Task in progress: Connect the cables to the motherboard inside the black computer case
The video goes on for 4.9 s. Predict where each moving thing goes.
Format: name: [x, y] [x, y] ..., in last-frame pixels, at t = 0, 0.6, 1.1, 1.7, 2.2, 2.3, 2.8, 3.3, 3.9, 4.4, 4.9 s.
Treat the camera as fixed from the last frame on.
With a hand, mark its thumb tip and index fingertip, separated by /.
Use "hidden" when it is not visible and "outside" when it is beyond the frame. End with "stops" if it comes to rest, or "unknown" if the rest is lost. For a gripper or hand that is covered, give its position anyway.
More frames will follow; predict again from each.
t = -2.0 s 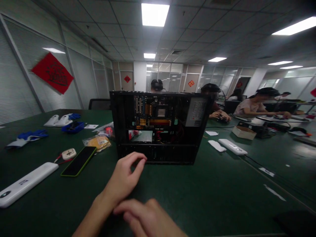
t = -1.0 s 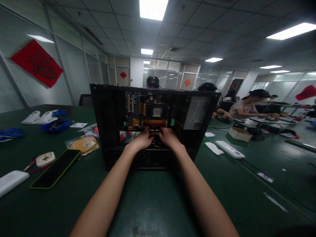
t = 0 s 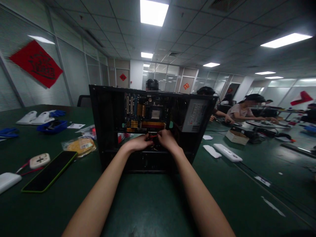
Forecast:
left hand: [154, 143]/[156, 138] [153, 141]/[154, 137] [153, 141]/[153, 135] [153, 141]/[152, 136] [151, 138]/[149, 137] stops

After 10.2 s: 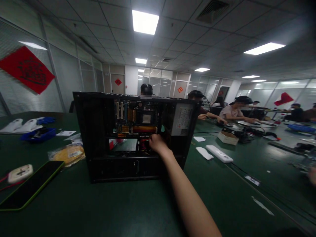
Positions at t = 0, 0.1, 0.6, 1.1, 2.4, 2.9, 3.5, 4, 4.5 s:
red and black power cable bundle with connector: [145, 142] [145, 142] [145, 141] [145, 141] [146, 141] [145, 141] [146, 141] [145, 142] [146, 150]

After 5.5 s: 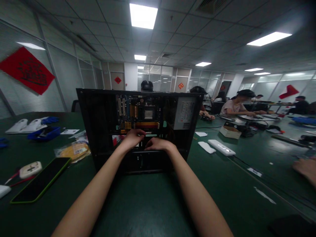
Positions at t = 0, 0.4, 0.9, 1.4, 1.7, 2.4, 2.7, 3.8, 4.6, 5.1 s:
red and black power cable bundle with connector: [145, 144] [146, 144] [147, 144] [148, 145] [148, 143] [145, 134] [144, 136] [145, 137] [148, 137] [147, 138]
left hand: [143, 136]/[146, 135] [147, 136]/[148, 139] [147, 137]/[149, 139] [148, 138]/[150, 141] [148, 138]/[150, 140] [141, 136]/[145, 131] [140, 135]/[145, 132] [140, 135]/[142, 136] stops
right hand: [145, 150]/[146, 150] [150, 154]/[152, 157] [152, 154]/[151, 156] [149, 155]/[145, 155] [150, 152]/[146, 151] [149, 130]/[146, 129] [148, 131]/[145, 131] [148, 133]/[146, 131] [152, 136]/[150, 138] [152, 135]/[150, 137]

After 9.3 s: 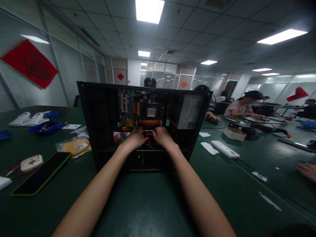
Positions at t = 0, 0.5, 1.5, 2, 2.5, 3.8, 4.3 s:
red and black power cable bundle with connector: [149, 134] [150, 135] [150, 134] [148, 133] [150, 134] [149, 144] [147, 135]
left hand: [148, 138]/[146, 136] [149, 138]/[146, 137] [149, 138]/[147, 139] [149, 135]/[146, 136] [148, 136]/[147, 137] [147, 135]/[149, 137] [142, 132]/[144, 131]
right hand: [153, 131]/[154, 134] [155, 132]/[155, 134] [154, 135]/[154, 135] [153, 132]/[153, 133] [154, 133]/[152, 135] [154, 152]/[154, 152] [150, 132]/[151, 137]

